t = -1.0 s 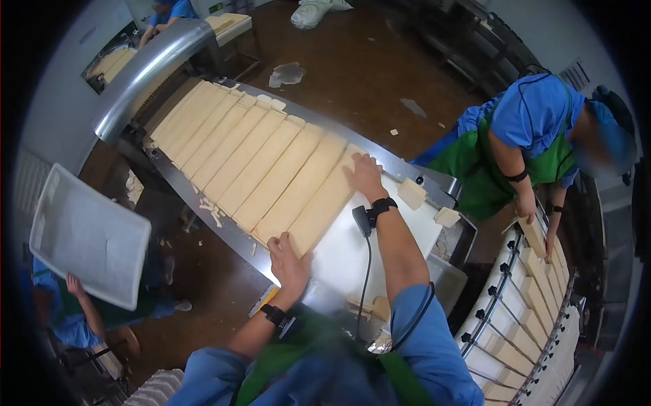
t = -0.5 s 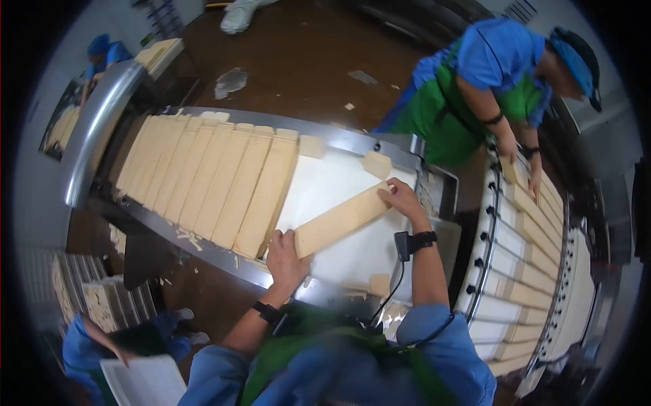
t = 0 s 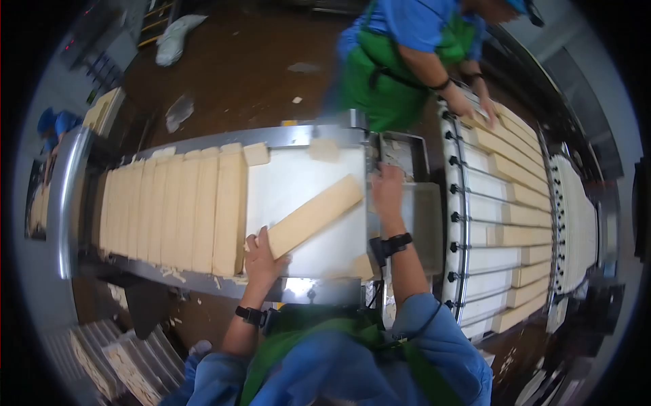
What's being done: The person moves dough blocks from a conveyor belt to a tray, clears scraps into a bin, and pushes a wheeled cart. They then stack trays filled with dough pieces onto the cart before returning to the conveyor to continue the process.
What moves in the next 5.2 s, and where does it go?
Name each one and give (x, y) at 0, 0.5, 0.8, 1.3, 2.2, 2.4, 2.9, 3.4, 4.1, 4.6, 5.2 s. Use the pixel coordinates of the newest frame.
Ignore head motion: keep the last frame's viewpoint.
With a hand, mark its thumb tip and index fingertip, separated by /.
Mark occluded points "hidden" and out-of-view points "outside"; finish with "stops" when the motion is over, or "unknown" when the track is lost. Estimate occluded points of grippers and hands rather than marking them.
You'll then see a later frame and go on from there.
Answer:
long pale dough block: (310, 216) (436, 239) (494, 264) (527, 262) hidden hidden hidden hidden (536, 266) (536, 266) hidden
long pale dough block: (205, 211) (205, 211) (205, 211) (205, 211) (205, 211) (222, 227) (229, 219) (309, 230) (496, 293) (528, 291) hidden
left hand: (287, 260)/(265, 229) (371, 256)/(372, 231) (477, 279)/(486, 254) (499, 264)/(503, 244) (235, 286)/(216, 284) (233, 268)/(208, 264) (240, 259)/(211, 253) (277, 258)/(267, 233) (476, 308)/(489, 282) (487, 288)/(494, 271) (283, 271)/(264, 261)
right hand: (376, 174)/(379, 169) (454, 224)/(467, 219) (516, 256)/(519, 256) (500, 266)/(514, 259) (252, 264)/(243, 246) (220, 198)/(219, 177) (237, 173)/(243, 158) (339, 209)/(356, 200) (510, 277)/(510, 279) (490, 292)/(505, 284) (342, 246)/(338, 227)

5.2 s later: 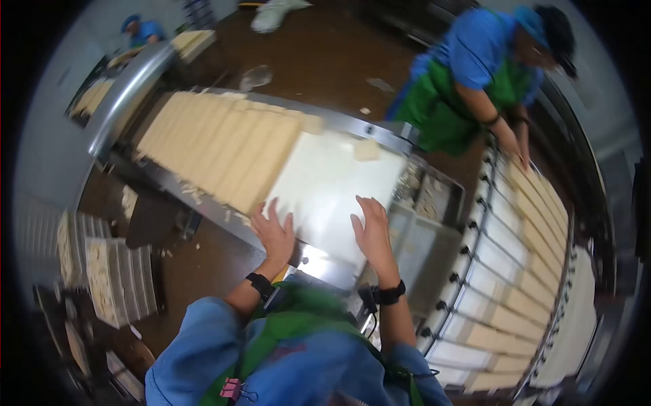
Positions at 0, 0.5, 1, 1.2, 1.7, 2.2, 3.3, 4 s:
long pale dough block: (267, 165) (278, 172) (333, 202) (334, 207) (439, 326) (463, 356) hidden hidden
long pale dough block: (233, 152) (233, 152) (233, 152) (233, 152) (233, 152) (233, 152) (233, 152) (253, 159)
left hand: (294, 218)/(282, 201) (259, 201)/(239, 185) (291, 212)/(280, 178) (297, 213)/(293, 182) (419, 323)/(445, 305) (456, 371)/(476, 354) (250, 203)/(229, 191) (248, 191)/(226, 178)
right hand: (355, 216)/(359, 197) (281, 126)/(289, 116) (364, 173)/(376, 175) (371, 192)/(387, 193) (488, 353)/(491, 356) (490, 362)/(492, 366) (317, 185)/(322, 164) (270, 126)/(279, 120)

